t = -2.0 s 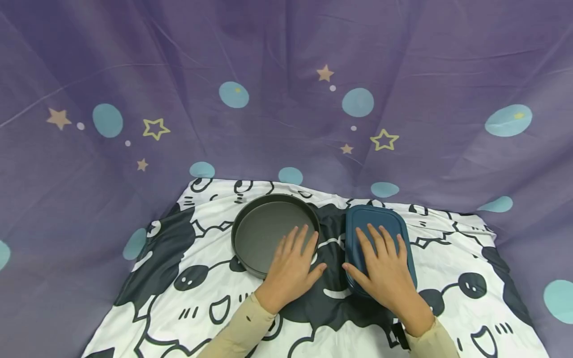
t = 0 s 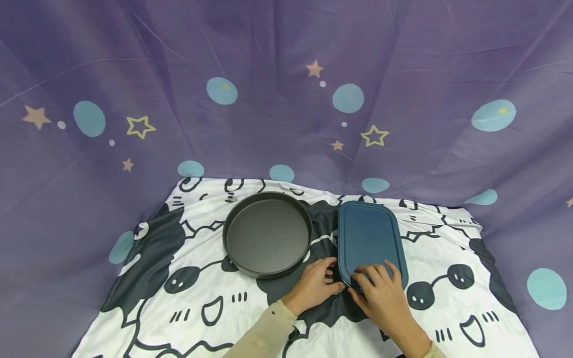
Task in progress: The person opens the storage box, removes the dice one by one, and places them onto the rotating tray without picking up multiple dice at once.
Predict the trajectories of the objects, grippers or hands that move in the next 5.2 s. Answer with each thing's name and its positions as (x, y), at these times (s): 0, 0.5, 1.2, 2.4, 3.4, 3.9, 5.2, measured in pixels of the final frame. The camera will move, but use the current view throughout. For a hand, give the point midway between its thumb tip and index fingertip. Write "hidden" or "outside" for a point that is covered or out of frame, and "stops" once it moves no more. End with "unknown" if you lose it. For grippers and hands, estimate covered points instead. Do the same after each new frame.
blue storage box lid: (372, 246) (372, 246) (375, 241) (430, 239) (437, 257) (431, 259) (430, 259)
left hand: (335, 270) (336, 270) (335, 270) (335, 271) (334, 271) (331, 268) (261, 235)
right hand: (345, 283) (346, 284) (352, 274) (464, 253) (473, 290) (467, 280) (391, 216)

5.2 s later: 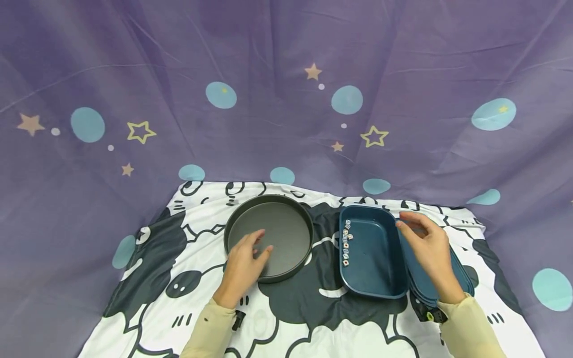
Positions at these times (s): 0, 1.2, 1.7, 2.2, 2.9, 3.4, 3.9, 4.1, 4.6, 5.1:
small white die: (350, 237) (350, 237) (350, 237) (350, 237) (351, 236) (355, 228) (343, 216) (335, 212) (305, 204) (274, 202)
left hand: (263, 238) (219, 240) stops
right hand: (392, 218) (348, 224) (345, 237) (344, 238) (345, 237) (348, 228) (336, 216) (327, 213) (298, 206) (267, 203)

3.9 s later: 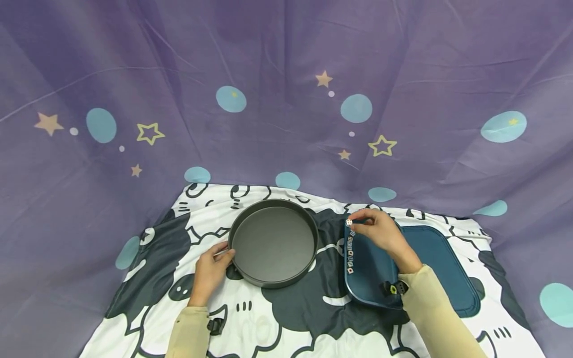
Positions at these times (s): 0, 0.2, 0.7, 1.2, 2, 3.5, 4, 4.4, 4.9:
small white die: (349, 223) (341, 218) (312, 210) (281, 206) (270, 209) (270, 223) stops
right hand: (342, 223) (334, 219) (304, 211) (273, 207) (262, 210) (346, 209) (351, 222) (350, 226) (348, 231)

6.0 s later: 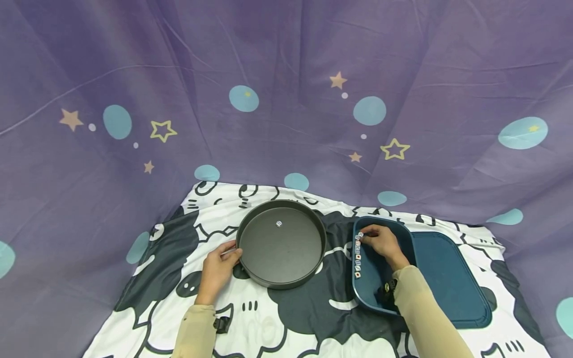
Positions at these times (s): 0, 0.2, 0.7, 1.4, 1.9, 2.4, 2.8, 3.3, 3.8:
small white die: (360, 235) (362, 234) (361, 226) (339, 212) (310, 206) (291, 209) (283, 211) (282, 226) (282, 226)
right hand: (354, 237) (355, 236) (354, 227) (331, 214) (302, 208) (282, 210) (275, 213) (275, 210) (312, 200)

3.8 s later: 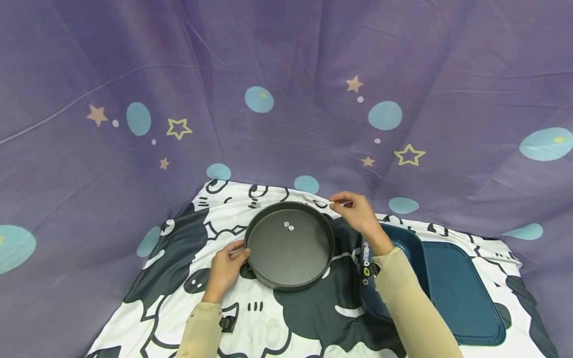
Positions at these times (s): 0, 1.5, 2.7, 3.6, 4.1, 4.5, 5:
small white die: (367, 244) (367, 244) (367, 243) (372, 230) (364, 226) (351, 222) (329, 213)
right hand: (323, 202) (364, 241) (362, 242) (366, 231) (357, 226) (345, 222) (321, 214)

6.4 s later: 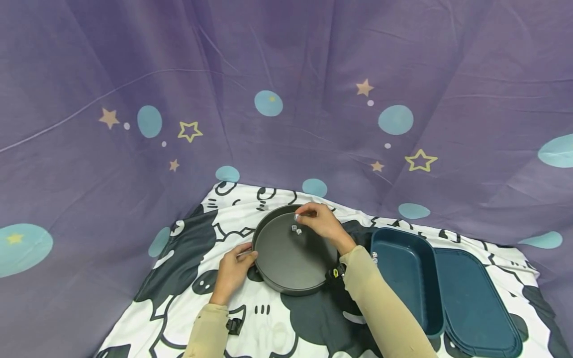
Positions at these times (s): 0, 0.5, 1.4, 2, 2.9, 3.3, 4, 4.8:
small white die: (297, 217) (331, 272) stops
small white die: (374, 255) (374, 255) (374, 255) (374, 255) (374, 255) (375, 254) (380, 249) (378, 233)
right hand: (289, 217) (305, 212) (372, 230) (372, 247) (368, 254) (368, 254) (372, 249) (370, 233)

